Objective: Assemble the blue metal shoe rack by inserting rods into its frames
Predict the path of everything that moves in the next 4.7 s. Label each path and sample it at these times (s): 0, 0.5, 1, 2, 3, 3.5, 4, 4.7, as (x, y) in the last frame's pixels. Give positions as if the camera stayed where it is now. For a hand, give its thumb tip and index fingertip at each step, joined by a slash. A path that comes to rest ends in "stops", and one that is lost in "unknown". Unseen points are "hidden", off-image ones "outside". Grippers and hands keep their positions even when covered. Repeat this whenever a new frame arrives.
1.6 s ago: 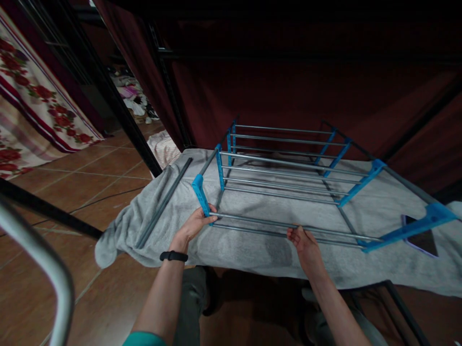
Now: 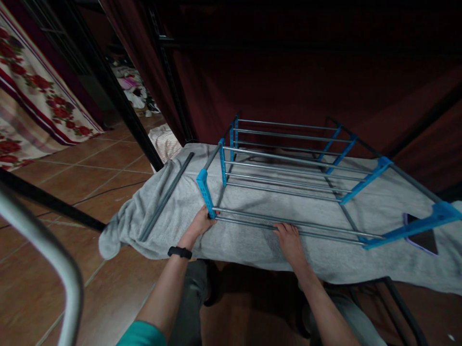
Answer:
silver metal rod: (168, 196) (168, 196) (168, 196) (168, 196) (169, 194) (167, 146) (282, 240) (296, 240)
left hand: (214, 222)/(217, 217) (218, 221)/(217, 216) (217, 220)/(217, 216) (219, 217)/(216, 215) (166, 213)/(164, 213) (169, 240)/(171, 243) (223, 245)/(222, 238) (214, 226)/(211, 224)
right hand: (277, 232)/(273, 228) (277, 233)/(273, 228) (275, 232)/(272, 228) (272, 228)/(271, 225) (281, 240)/(273, 232) (287, 242)/(275, 234) (340, 241)/(334, 232) (369, 245)/(375, 250)

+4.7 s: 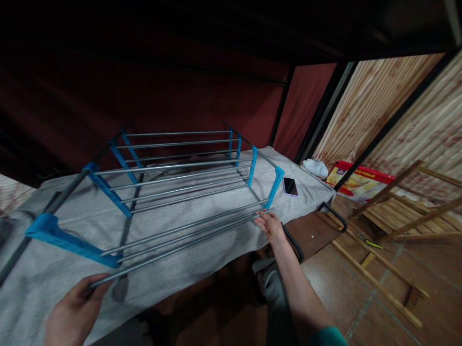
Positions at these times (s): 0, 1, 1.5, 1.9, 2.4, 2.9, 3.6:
silver metal rod: (206, 238) (192, 246) (150, 234) (153, 222) (206, 207) (198, 248) (200, 248)
left hand: (111, 279)/(107, 279) (115, 268)/(117, 262) (155, 240)/(162, 231) (171, 241)/(175, 230) (185, 252)/(191, 240) (190, 260)/(201, 245) (187, 261)/(200, 246)
right hand: (260, 212)/(264, 213) (266, 227)/(269, 222) (243, 240)/(244, 240) (220, 262)/(219, 274) (212, 263)/(210, 266) (236, 235)/(232, 226) (248, 223)/(249, 222)

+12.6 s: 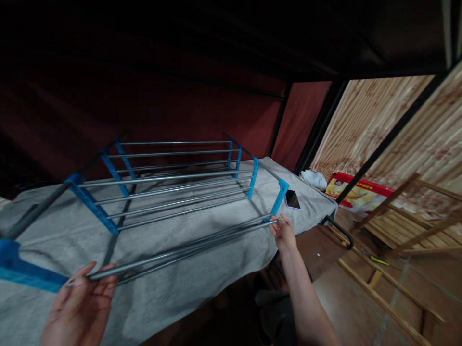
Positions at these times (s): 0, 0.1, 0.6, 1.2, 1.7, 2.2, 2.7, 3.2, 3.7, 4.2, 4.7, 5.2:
silver metal rod: (202, 245) (202, 246) (191, 252) (172, 252) (173, 233) (180, 225) (198, 256) (197, 258) (201, 261) (200, 264) (194, 268) (198, 266)
right hand: (278, 220)/(283, 217) (278, 222)/(282, 219) (269, 230)/(272, 228) (259, 244)/(255, 239) (245, 261)/(242, 260) (218, 314)/(211, 308) (235, 250)/(227, 245) (248, 229)/(245, 227) (260, 226)/(262, 226) (270, 224)/(269, 225) (273, 222)/(273, 226) (277, 223)/(277, 225)

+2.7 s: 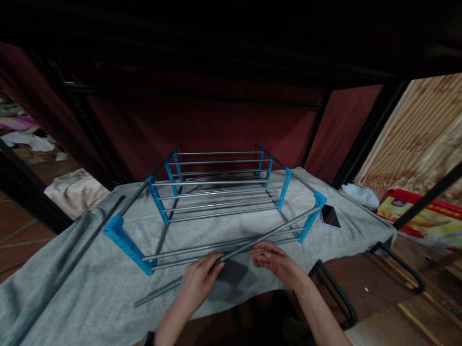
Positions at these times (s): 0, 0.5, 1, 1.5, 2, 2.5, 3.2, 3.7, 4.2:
silver metal rod: (231, 255) (229, 256) (232, 261) (231, 264) (225, 266) (229, 264) (247, 264) stops
left hand: (223, 266)/(226, 257) (218, 268)/(221, 260) (215, 270)/(215, 263) (211, 275)/(212, 269) (204, 277)/(203, 273) (200, 275)/(198, 271) (205, 278)/(207, 275) (198, 280)/(205, 275) (201, 278)/(208, 275)
right hand: (266, 256)/(258, 250) (279, 237)/(276, 235) (291, 237)/(293, 238) (302, 237)/(301, 239) (306, 236)/(306, 240) (311, 238)/(311, 240) (321, 245)/(322, 245) unknown

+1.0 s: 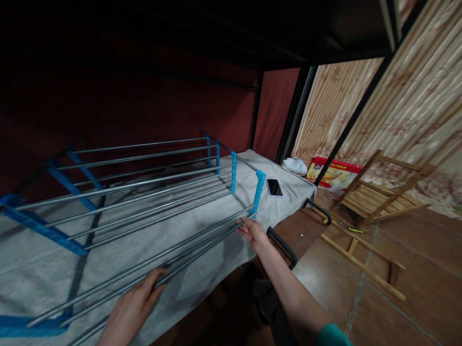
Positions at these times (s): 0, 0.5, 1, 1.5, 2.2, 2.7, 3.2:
silver metal rod: (184, 266) (184, 269) (177, 274) (182, 271) (203, 261) (197, 263) (201, 261)
left hand: (164, 286)/(165, 276) (161, 293)/(162, 285) (151, 299)/(151, 294) (142, 301)/(140, 297) (149, 302)/(152, 297) (141, 307)/(153, 296) (147, 302)/(156, 295)
right hand: (243, 220)/(245, 220) (253, 216)/(252, 218) (256, 214)/(256, 218) (260, 214)/(260, 216) (269, 217)/(270, 217) unknown

